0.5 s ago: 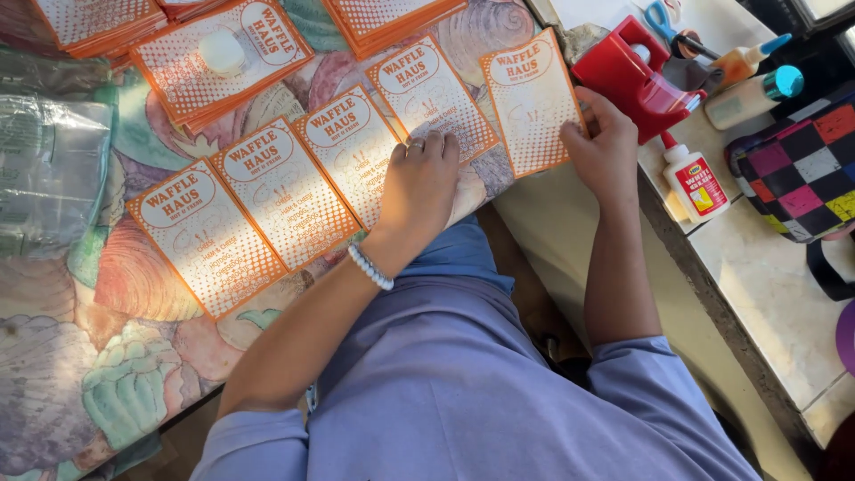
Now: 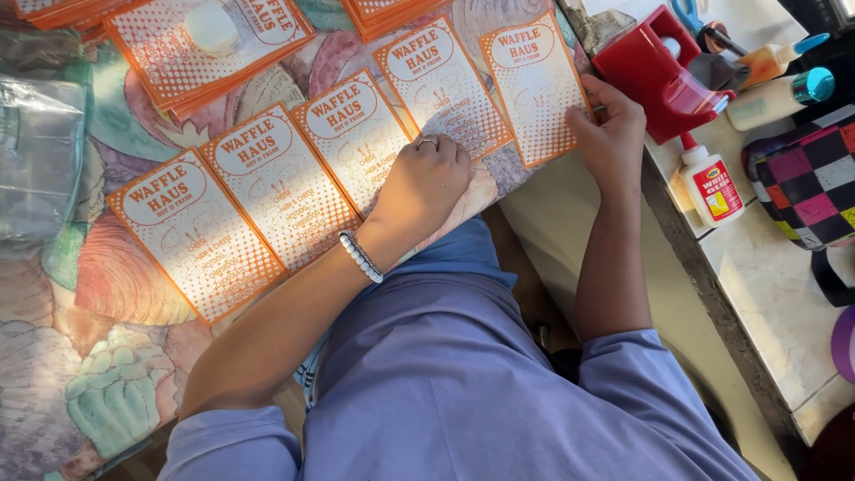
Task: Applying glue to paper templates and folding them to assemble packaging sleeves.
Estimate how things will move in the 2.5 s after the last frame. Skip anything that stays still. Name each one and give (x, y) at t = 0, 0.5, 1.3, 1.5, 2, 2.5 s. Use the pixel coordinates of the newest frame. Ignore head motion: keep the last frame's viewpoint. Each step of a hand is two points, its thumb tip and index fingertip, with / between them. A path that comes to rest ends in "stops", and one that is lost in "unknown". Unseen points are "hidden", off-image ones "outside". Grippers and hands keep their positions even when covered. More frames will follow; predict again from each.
orange and white Waffle Haus paper template: (442, 92) (442, 92) (463, 92) (498, 73) (471, 90) (501, 104)
left hand: (455, 166)/(451, 170) (439, 165)/(450, 173) (471, 152)/(460, 142) (479, 152)/(461, 123) (436, 113)/(432, 99) (430, 131)/(405, 66)
right hand: (577, 108)/(584, 76) (563, 96)/(577, 62) (514, 116)/(524, 83) (534, 117)/(558, 80) (476, 162)/(491, 159) (575, 86)/(595, 82)

